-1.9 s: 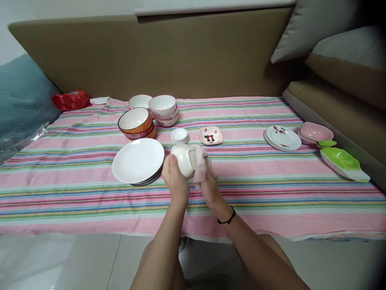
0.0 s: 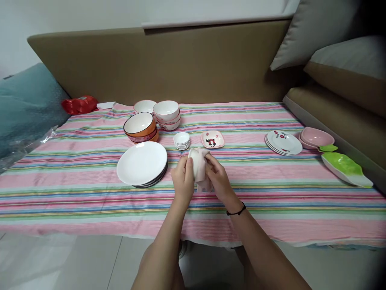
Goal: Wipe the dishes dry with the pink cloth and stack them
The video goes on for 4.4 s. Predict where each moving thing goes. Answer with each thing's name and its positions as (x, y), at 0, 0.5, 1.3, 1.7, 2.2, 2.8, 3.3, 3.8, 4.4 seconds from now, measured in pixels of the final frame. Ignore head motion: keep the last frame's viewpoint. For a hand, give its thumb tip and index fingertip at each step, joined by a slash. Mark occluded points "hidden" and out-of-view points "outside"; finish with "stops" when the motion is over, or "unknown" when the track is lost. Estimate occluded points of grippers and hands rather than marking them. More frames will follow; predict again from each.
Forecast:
pink cloth: (204, 171) (203, 170) (203, 173) (203, 172) (210, 172) (208, 172) (206, 169) (206, 167) (215, 162)
left hand: (190, 159)/(193, 169) (188, 158)/(192, 168) (194, 160)/(196, 170) (187, 158)/(190, 168) (192, 158)/(196, 166) (177, 153)/(182, 155) (176, 154)/(182, 160) (186, 157)/(193, 166) (197, 161)/(200, 170)
right hand: (201, 164)/(199, 153) (199, 167)/(196, 155) (201, 164)/(198, 154) (196, 170)/(196, 156) (210, 160)/(204, 159) (204, 170)/(198, 152) (198, 175)/(200, 149) (194, 174)/(203, 149) (205, 160)/(209, 147)

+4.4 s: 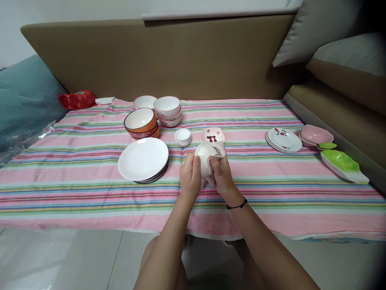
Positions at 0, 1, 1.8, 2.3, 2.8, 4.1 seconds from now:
cream square dish with red cartoon print: (205, 160) (201, 160) (197, 159) (205, 157) (208, 154) (190, 156)
pink cloth: (217, 158) (213, 163) (213, 165) (210, 155) (210, 174) (205, 164)
left hand: (200, 156)/(202, 165) (192, 153)/(197, 162) (183, 149)/(188, 158) (201, 155)/(205, 159) (202, 153)/(203, 144) (184, 151)/(186, 146)
right hand: (207, 155)/(211, 143) (207, 153)/(208, 147) (205, 159)/(204, 146) (214, 150)/(197, 150) (219, 148)/(208, 147) (197, 180)/(194, 180)

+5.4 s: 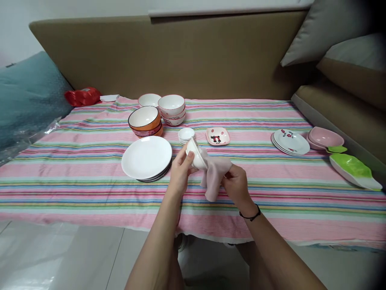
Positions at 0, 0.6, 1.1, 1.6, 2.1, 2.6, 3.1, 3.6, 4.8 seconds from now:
cream square dish with red cartoon print: (196, 155) (195, 154) (193, 157) (191, 158) (189, 159) (205, 154) (199, 149) (204, 152) (194, 163)
pink cloth: (215, 174) (205, 165) (202, 169) (199, 169) (202, 165) (215, 170) (217, 174) (211, 171) (200, 170)
left hand: (192, 151)/(192, 140) (189, 150)/(192, 141) (190, 150)/(194, 155) unknown
right hand: (217, 172)/(221, 179) (207, 173)/(202, 171) (201, 182)/(196, 172) (201, 181)/(190, 174) (203, 175)/(193, 168) (212, 169)/(211, 159) (220, 165)/(214, 163) (213, 172)/(211, 162) (196, 179)/(193, 163)

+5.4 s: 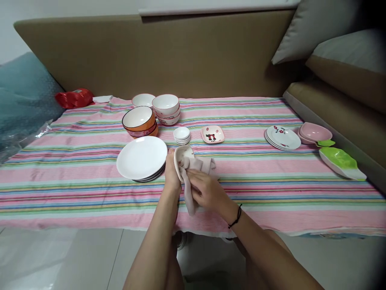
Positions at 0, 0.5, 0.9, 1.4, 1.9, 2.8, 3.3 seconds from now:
cream square dish with red cartoon print: (183, 162) (185, 165) (189, 162) (184, 170) (188, 157) (222, 150) (250, 142)
pink cloth: (194, 177) (198, 178) (196, 175) (193, 180) (199, 173) (214, 176) (222, 174)
left hand: (171, 148)/(174, 158) (174, 151)/(192, 165) (183, 151)/(188, 154) (185, 156)/(189, 161) (186, 153)/(186, 151) (213, 158)/(208, 153) (226, 167)/(223, 152)
right hand: (190, 186)/(179, 178) (197, 176)/(192, 178) (197, 178)/(186, 175) (190, 187)/(181, 168) (202, 172)/(195, 169) (224, 152)/(221, 147) (244, 148)/(244, 150)

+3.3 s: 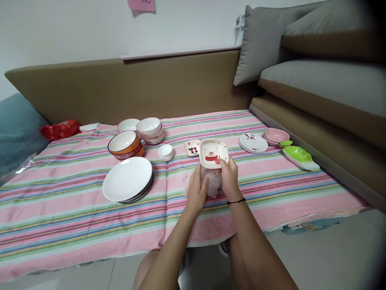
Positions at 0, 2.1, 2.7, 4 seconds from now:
cream square dish with red cartoon print: (213, 154) hidden (254, 138) (260, 142)
pink cloth: (204, 184) (200, 182) (199, 182) (203, 201)
left hand: (206, 177)/(202, 164) (207, 184)/(208, 175) (207, 184)/(208, 176) (212, 195)/(210, 205)

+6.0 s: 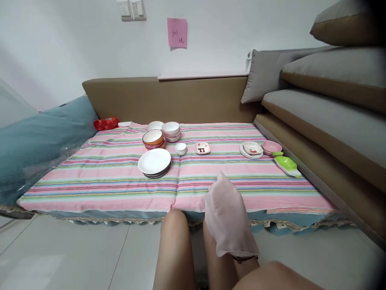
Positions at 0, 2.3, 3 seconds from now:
pink square dish with cat print: (203, 148) (213, 162) (205, 165)

